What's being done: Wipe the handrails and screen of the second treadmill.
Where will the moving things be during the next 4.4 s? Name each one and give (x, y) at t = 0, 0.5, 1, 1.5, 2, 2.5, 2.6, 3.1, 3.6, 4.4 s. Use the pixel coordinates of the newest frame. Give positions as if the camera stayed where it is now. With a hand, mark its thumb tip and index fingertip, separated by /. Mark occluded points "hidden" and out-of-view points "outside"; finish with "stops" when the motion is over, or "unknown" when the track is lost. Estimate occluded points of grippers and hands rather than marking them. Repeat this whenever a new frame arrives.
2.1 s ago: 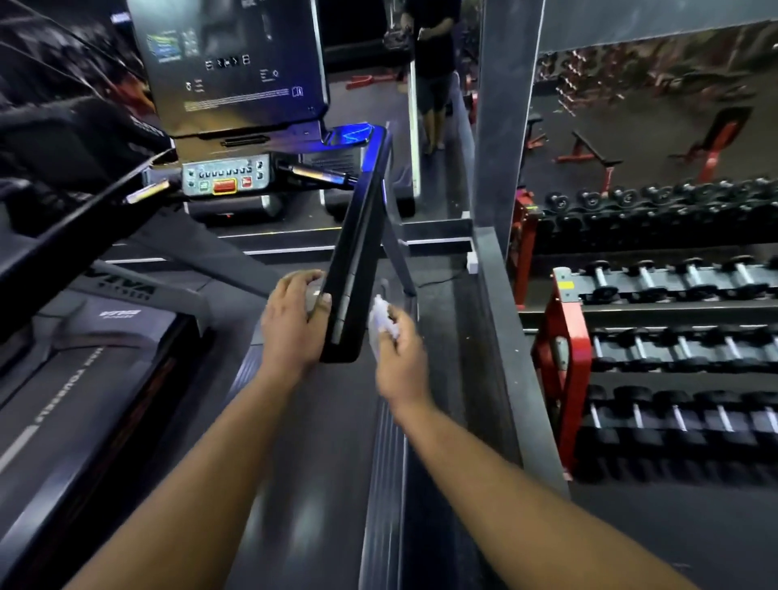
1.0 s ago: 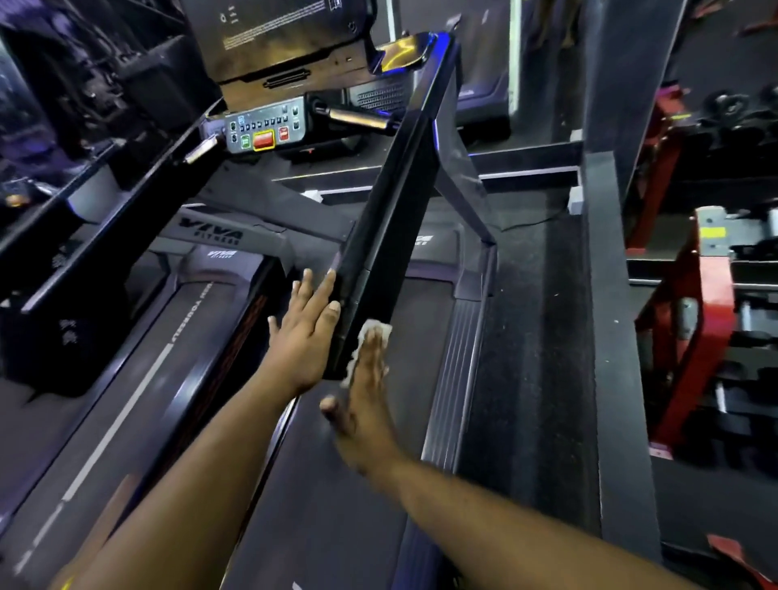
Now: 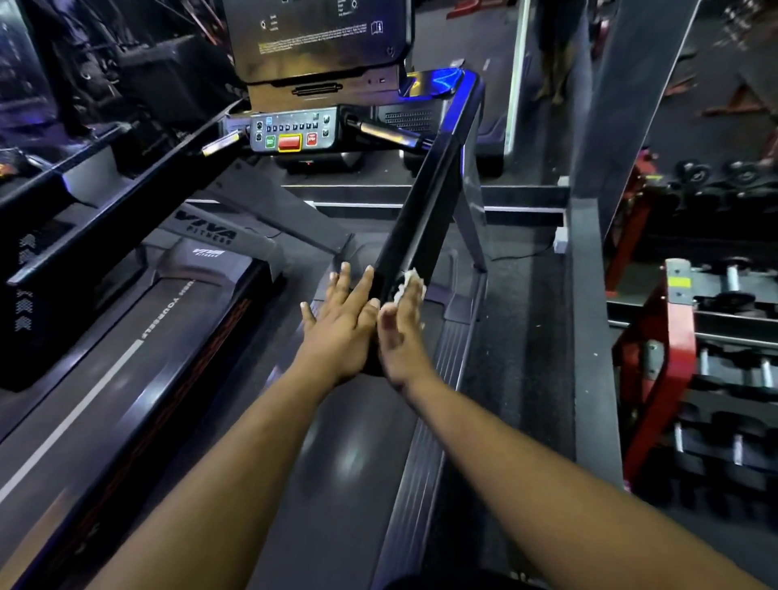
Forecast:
white cleaning wipe: (408, 287) (411, 291) (412, 314) (414, 280) (416, 271) (418, 263) (426, 233) (436, 213) (433, 186) (447, 177)
left hand: (373, 301)/(370, 267) (372, 298)/(369, 265) (378, 298)/(374, 262) (384, 286)/(378, 252) (386, 278)/(382, 244) (389, 275)/(384, 242) (391, 274)/(385, 241) (397, 265)/(390, 232) (406, 254)/(401, 220) (423, 231)/(410, 202)
right hand: (382, 301)/(417, 274) (388, 305)/(410, 283) (383, 319)/(410, 302) (384, 313)/(407, 275) (387, 310)/(410, 270) (394, 300)/(415, 262) (408, 250)/(430, 229) (421, 221)/(437, 208) (418, 229)/(416, 185) (435, 193)/(444, 180)

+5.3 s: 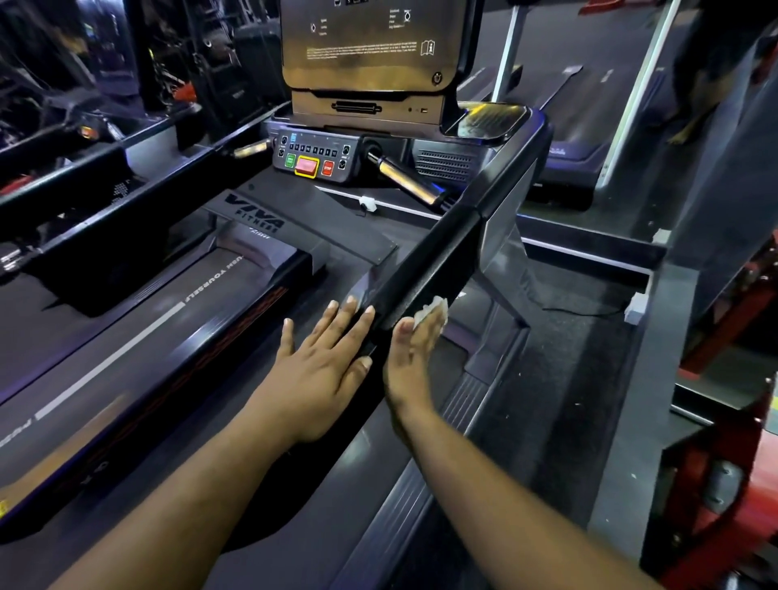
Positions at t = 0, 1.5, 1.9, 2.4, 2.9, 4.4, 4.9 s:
white cleaning wipe: (432, 315) (392, 287) (273, 415) (257, 549) (235, 553) (214, 501) (252, 482)
left hand: (366, 357)/(371, 304) (300, 430)/(288, 360) (167, 509)/(205, 411) (136, 503)/(169, 429) (232, 461)/(241, 402) (91, 481)/(170, 372) (167, 465)/(228, 361)
right hand: (399, 321)/(433, 299) (353, 310)/(375, 280) (213, 474)/(266, 393) (277, 572)/(247, 542) outside/(263, 502) outside/(202, 474) (187, 583)/(274, 453)

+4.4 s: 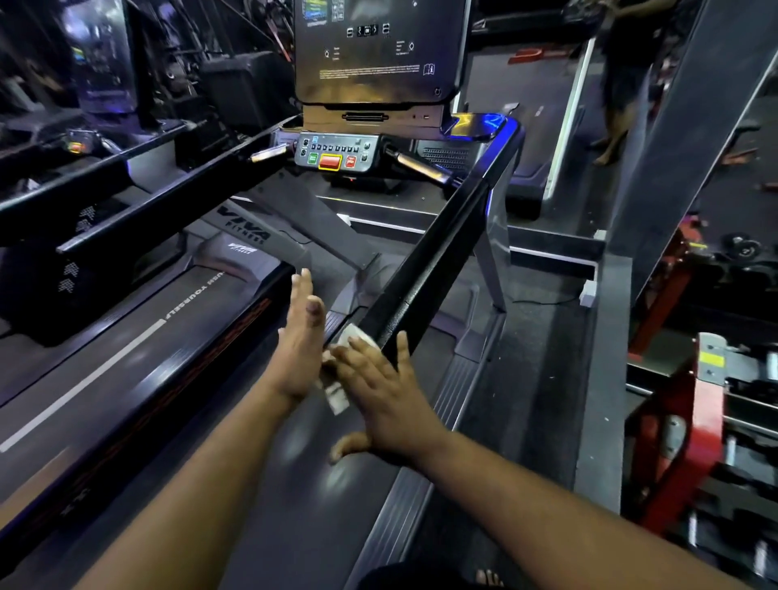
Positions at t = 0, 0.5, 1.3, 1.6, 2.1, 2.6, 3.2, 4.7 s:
white cleaning wipe: (348, 362) (382, 339) (402, 349) (446, 294) (461, 257) (479, 235) (472, 221) (341, 382)
left hand: (314, 301)/(310, 269) (354, 297)/(343, 267) (376, 306)/(359, 275) (383, 315)/(380, 283) (405, 295)/(401, 262) (416, 281)/(412, 249) (427, 268)/(424, 236) (286, 423)/(269, 379)
right hand: (323, 450)/(331, 350) (351, 401)/(388, 325) (370, 367)/(405, 339) (433, 290)/(447, 292) (446, 248)/(462, 253) (475, 215)/(478, 241) (436, 227)/(473, 215) (348, 413)/(320, 374)

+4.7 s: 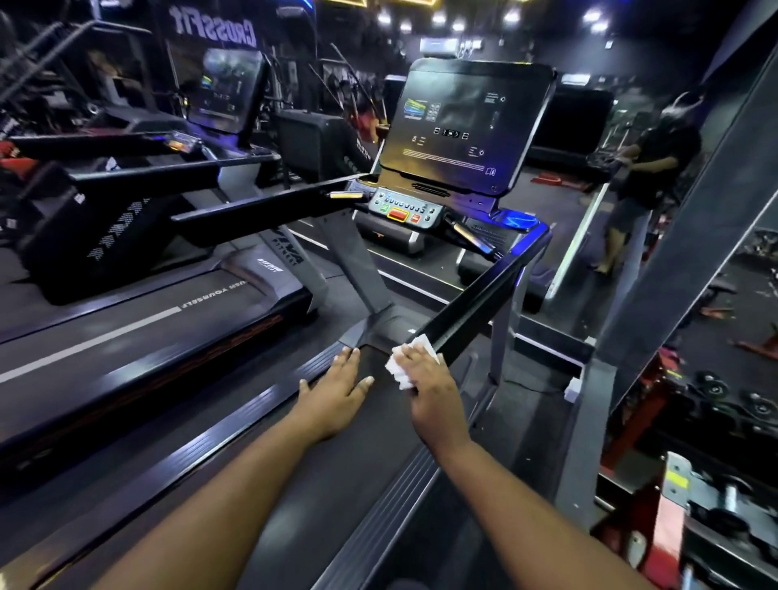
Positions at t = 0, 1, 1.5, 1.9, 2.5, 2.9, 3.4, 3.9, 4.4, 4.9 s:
white cleaning wipe: (411, 360) (369, 265) (359, 213) (352, 206) (401, 214) (445, 207) (455, 204) (459, 227) hidden hidden
left hand: (368, 377)/(355, 346) (352, 262)/(355, 264) (352, 211)/(358, 210) (344, 203)/(345, 209) (394, 209)/(391, 213) (429, 204)/(431, 205) (430, 201)/(442, 200) (432, 218)/(454, 202) (430, 222)/(454, 200) (430, 224)/(454, 203)
right hand: (410, 384)/(397, 350) (374, 258)/(373, 262) (367, 209)/(367, 213) (353, 198)/(355, 203) (403, 209)/(404, 211) (450, 207)/(449, 204) (458, 206)/(459, 200) (445, 230)/(461, 228) (454, 239)/(467, 236) (447, 238)/(465, 231)

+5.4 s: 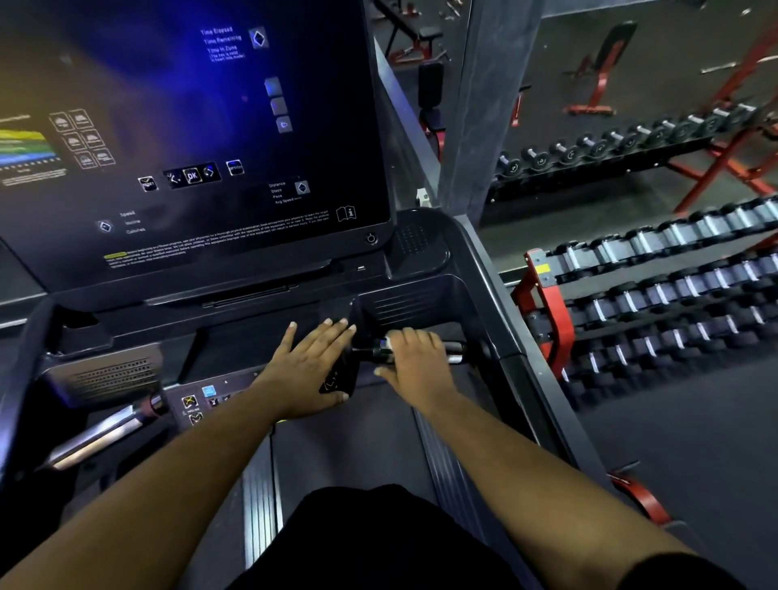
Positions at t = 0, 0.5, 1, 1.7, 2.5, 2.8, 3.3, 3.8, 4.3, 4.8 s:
white cleaning wipe: hidden (385, 326) (257, 278) (271, 39) outside outside outside outside outside (315, 28)
left hand: (348, 392)/(348, 323) (348, 356)/(338, 306) (229, 262)/(227, 270) (183, 81)/(176, 55) (145, 81)/outside (43, 101)/outside outside (154, 89)/outside (182, 95)/(125, 2) (180, 93)/outside
right hand: (377, 370)/(391, 342) (394, 328)/(380, 313) (272, 267)/(267, 266) (280, 21)/(279, 22) outside (30, 74)/outside outside (234, 27)/outside (250, 63)/outside (263, 123)/(304, 37)

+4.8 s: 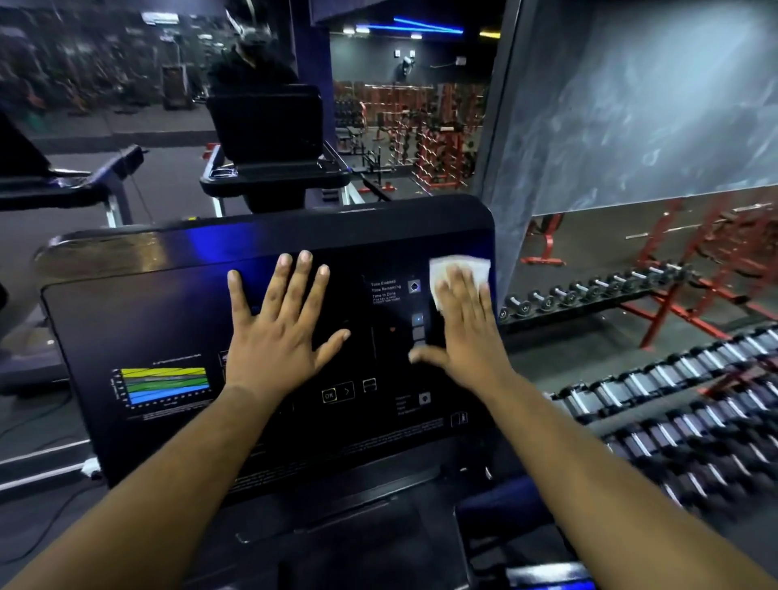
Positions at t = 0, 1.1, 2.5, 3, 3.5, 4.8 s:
white cleaning wipe: (459, 279) (494, 419) (417, 326) (390, 266) (444, 270) (404, 365)
left hand: (341, 328)/(316, 265) (348, 357)/(326, 299) (345, 359)/(325, 303) (303, 376)/(281, 316) (304, 377)/(281, 318) (310, 421)/(296, 369)
right hand: (407, 349)/(440, 279) (438, 484)/(477, 418) (376, 412)/(399, 326) (350, 348)/(378, 259) (386, 343)/(433, 265) (329, 455)/(383, 364)

